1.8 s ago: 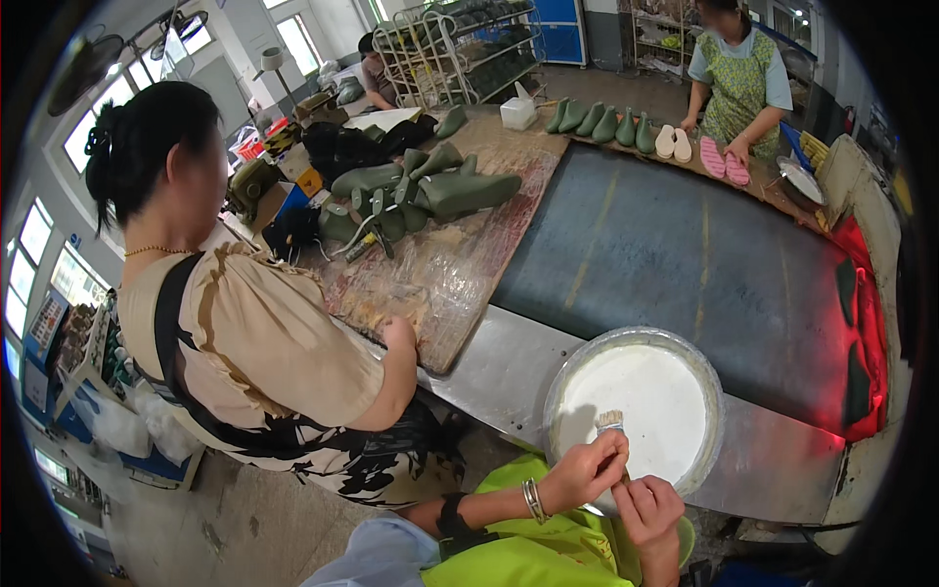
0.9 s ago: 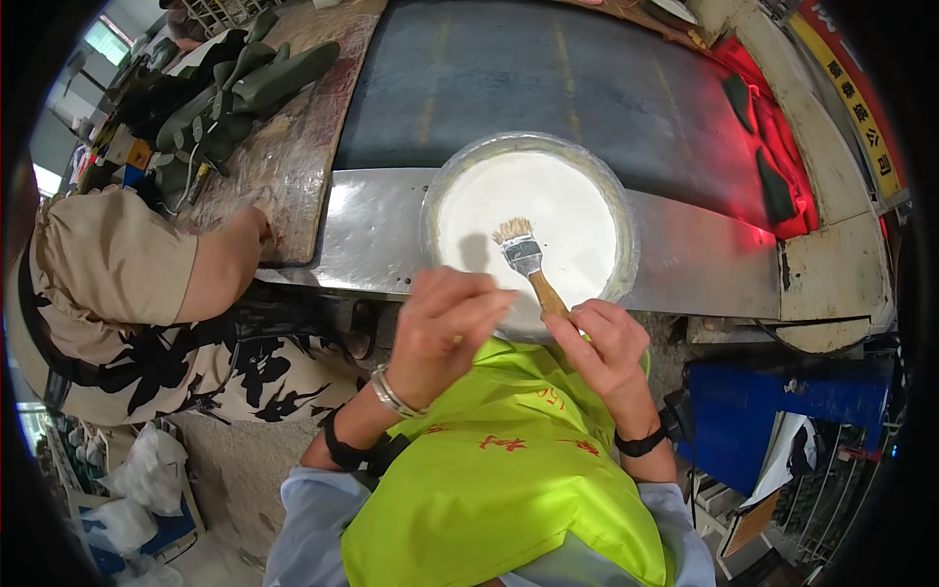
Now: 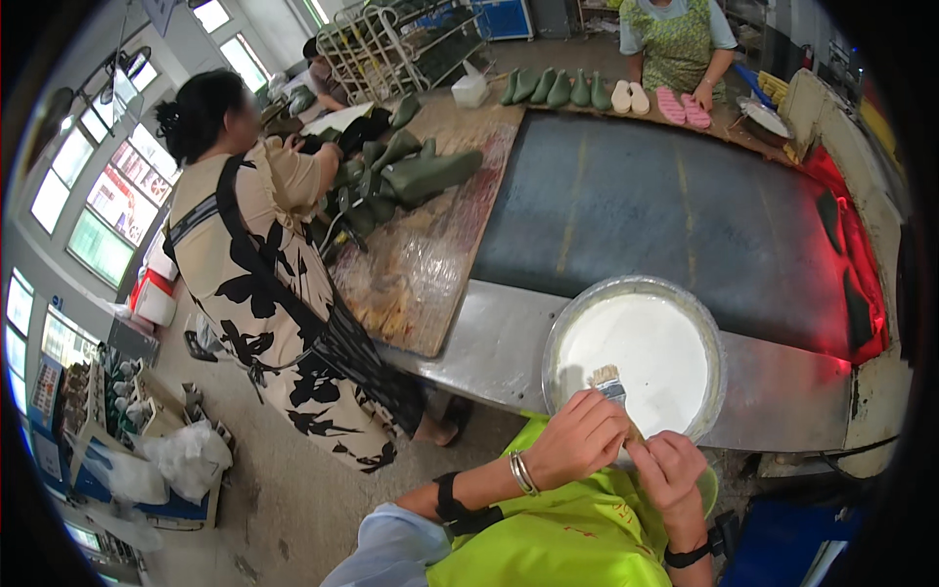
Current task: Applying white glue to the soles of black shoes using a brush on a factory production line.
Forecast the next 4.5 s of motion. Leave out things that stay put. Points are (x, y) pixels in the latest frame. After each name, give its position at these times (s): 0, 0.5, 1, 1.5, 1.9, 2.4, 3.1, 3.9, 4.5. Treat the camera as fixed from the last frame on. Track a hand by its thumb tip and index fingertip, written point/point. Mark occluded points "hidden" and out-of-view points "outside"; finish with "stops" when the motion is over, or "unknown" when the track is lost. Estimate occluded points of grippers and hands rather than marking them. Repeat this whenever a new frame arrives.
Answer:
wooden-handled glue brush: (618, 406) (612, 396) (606, 394) (613, 379) (599, 352) (568, 354) (586, 349) (584, 350) (578, 357)
left hand: (616, 436)/(621, 425) (602, 429)/(606, 420) (599, 437)/(601, 427) (539, 385)/(536, 387) (550, 392)/(571, 399) (565, 357)/(589, 377) (591, 362)/(615, 381) (586, 362)/(610, 376) (585, 370)/(598, 390)
right hand: (642, 460)/(634, 445) (638, 436)/(641, 415) (630, 439)/(632, 416) (633, 417)/(638, 401) (606, 392)/(618, 381) (564, 391)/(587, 366) (591, 404)/(609, 385) (592, 407)/(604, 378) (596, 403)/(604, 397)

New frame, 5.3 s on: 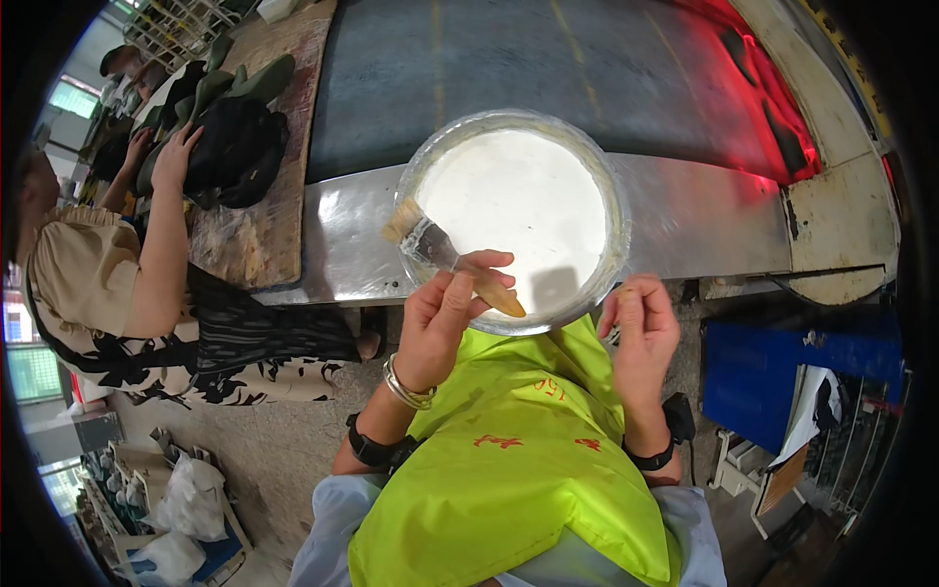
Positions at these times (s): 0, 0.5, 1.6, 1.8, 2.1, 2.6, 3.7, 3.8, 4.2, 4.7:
wooden-handled glue brush: (452, 260) (490, 271) (471, 260) (467, 263) (473, 265) (497, 261) (495, 261) (494, 264) (506, 268) (504, 270)
left hand: (465, 276)/(501, 274) (497, 284)/(523, 295) (474, 275)/(501, 282) (481, 285)/(505, 282) (491, 293)/(510, 285) (507, 291)/(501, 304) (494, 282)/(504, 283) (495, 285)/(504, 286) (506, 291)/(510, 291) (500, 292)/(506, 290)
right hand: (624, 292)/(618, 300) (673, 333)/(673, 339) (533, 293)/(532, 261) (499, 299)/(500, 280) (537, 283)/(540, 276) (669, 298)/(666, 321) (568, 248)/(574, 236) (560, 248)/(567, 237) (560, 244)/(569, 237) (564, 243)/(577, 238)

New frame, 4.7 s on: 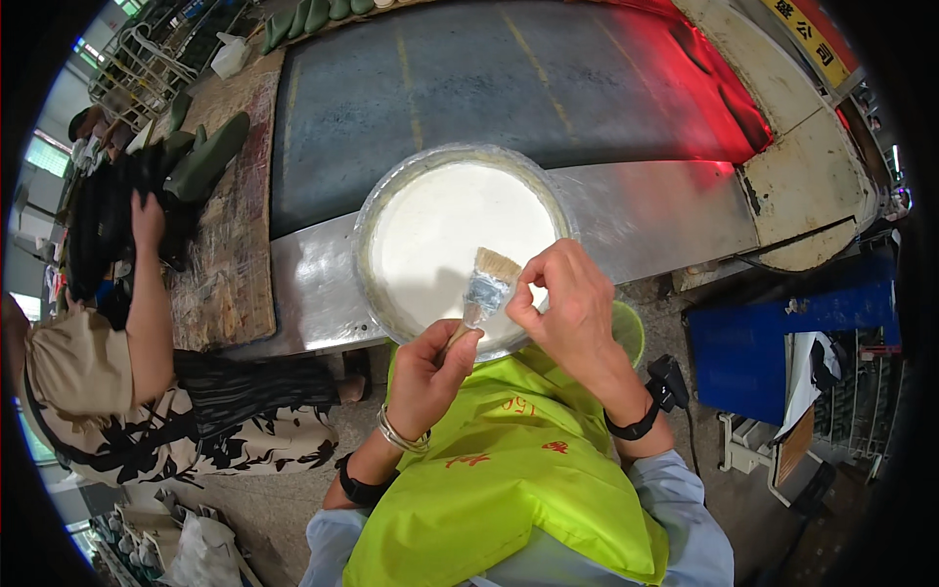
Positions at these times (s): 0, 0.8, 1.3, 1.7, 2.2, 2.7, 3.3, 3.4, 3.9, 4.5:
wooden-handled glue brush: (474, 317) (466, 305) (466, 309) (468, 308) (471, 309) (448, 306) (421, 325) (418, 324) (411, 315) (390, 290)
left hand: (472, 339)/(478, 335) (465, 323)/(481, 333) (468, 330)/(455, 320) (467, 333)/(452, 319) (467, 332)/(453, 317) (444, 333)/(436, 316) (429, 336)/(427, 317) (426, 336)/(421, 314) (415, 318)/(416, 294) (397, 298)/(392, 273)
right hand: (528, 284)/(539, 279) (539, 267)/(543, 252) (524, 279)/(528, 264) (522, 283)/(529, 271) (523, 285)/(533, 277) (615, 244)/(624, 243) (530, 278)/(523, 276) (531, 281)/(522, 279) (536, 278)/(539, 271) (579, 259)/(570, 251)

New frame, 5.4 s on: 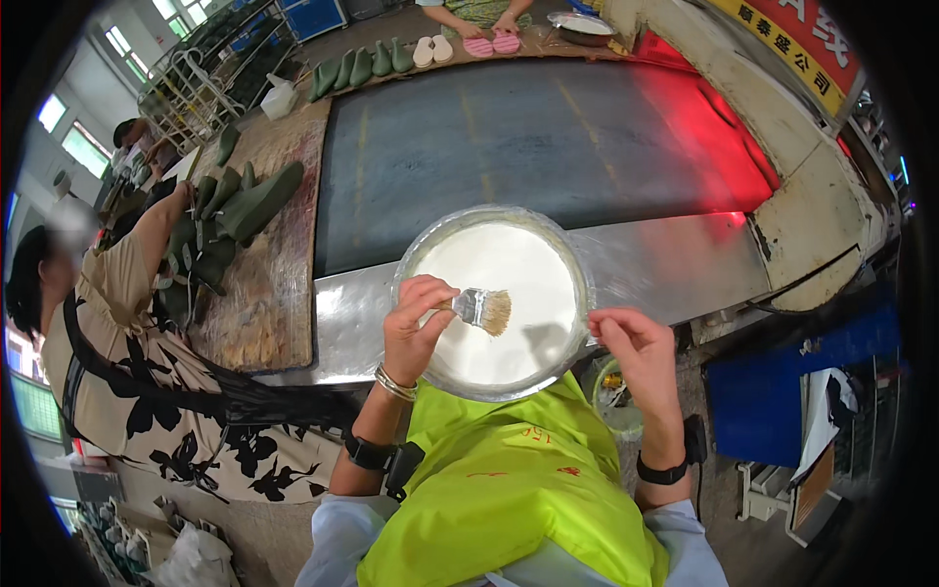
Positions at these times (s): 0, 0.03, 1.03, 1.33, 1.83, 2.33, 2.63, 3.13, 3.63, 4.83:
wooden-handled glue brush: (453, 304) (455, 302) (466, 312) (467, 312) (463, 316) (457, 315) (467, 317) (440, 295) (451, 303) (422, 313)
left hand: (452, 313)/(455, 294) (453, 311)/(457, 293) (458, 320)/(465, 300) (455, 319)/(463, 301) (452, 323)/(460, 302) (444, 322)/(452, 303) (448, 323)/(457, 307) (438, 309)/(434, 288) (452, 316)/(447, 293) (428, 327)/(426, 307)
right hand: (610, 322)/(599, 312) (603, 322)/(592, 312) (537, 325)/(540, 315) (537, 326)/(538, 316) (530, 326)/(530, 318) (526, 321)/(534, 316) (535, 318)/(543, 316) (560, 296)/(558, 299) (534, 301)/(524, 292) (611, 248)/(618, 243)

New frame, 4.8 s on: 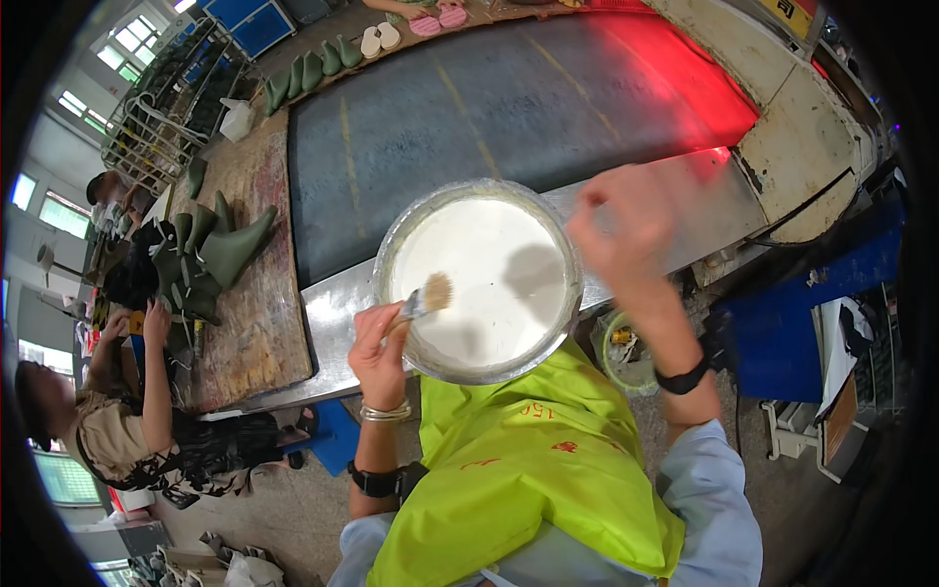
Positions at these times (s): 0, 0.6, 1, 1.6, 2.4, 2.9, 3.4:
wooden-handled glue brush: (405, 313) (405, 307) (412, 304) (418, 296) (452, 288) (470, 300) (471, 307)
left hand: (414, 325)/(408, 306) (417, 317)/(410, 294) (421, 313)/(418, 288) (421, 309)/(431, 292) (452, 302)/(463, 292) (475, 313)/(478, 296) (473, 322)/(479, 305)
right hand: (584, 214)/(590, 209) (679, 266)/(677, 286) (684, 289)/(678, 297) (676, 302)/(676, 308) (673, 269)/(674, 262) (566, 270)/(564, 256) (528, 287)/(528, 275)

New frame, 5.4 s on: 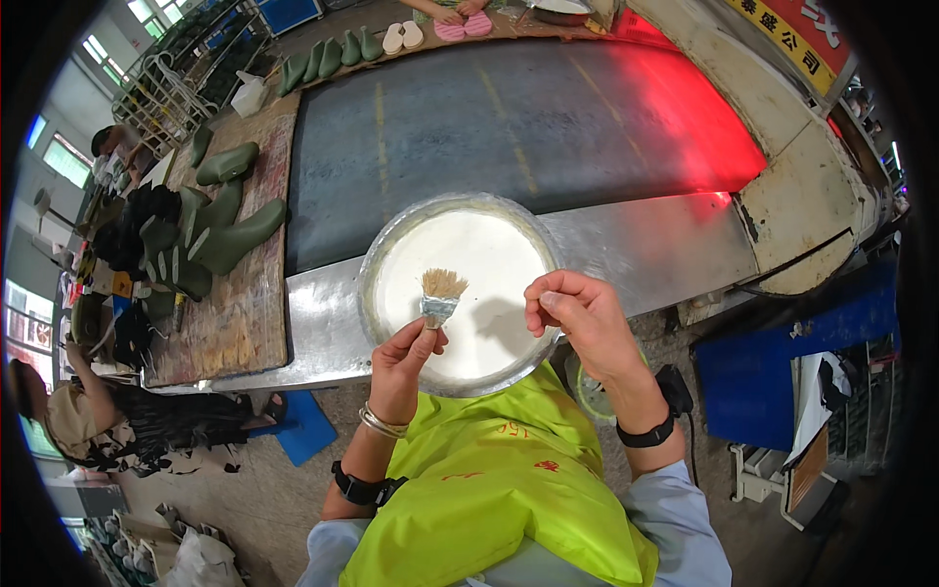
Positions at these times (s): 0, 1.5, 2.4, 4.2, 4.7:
wooden-handled glue brush: (433, 320) (439, 329) (447, 329) (412, 296) (372, 323)
left hand: (430, 334)/(439, 320) (440, 346)/(444, 322) (445, 349)/(447, 326) (388, 307)/(384, 297) (376, 335)/(358, 331)
right hand: (543, 297)/(528, 299) (492, 322)/(496, 310) (508, 306)/(512, 304) (719, 256)/(724, 253) (744, 305)/(750, 294)

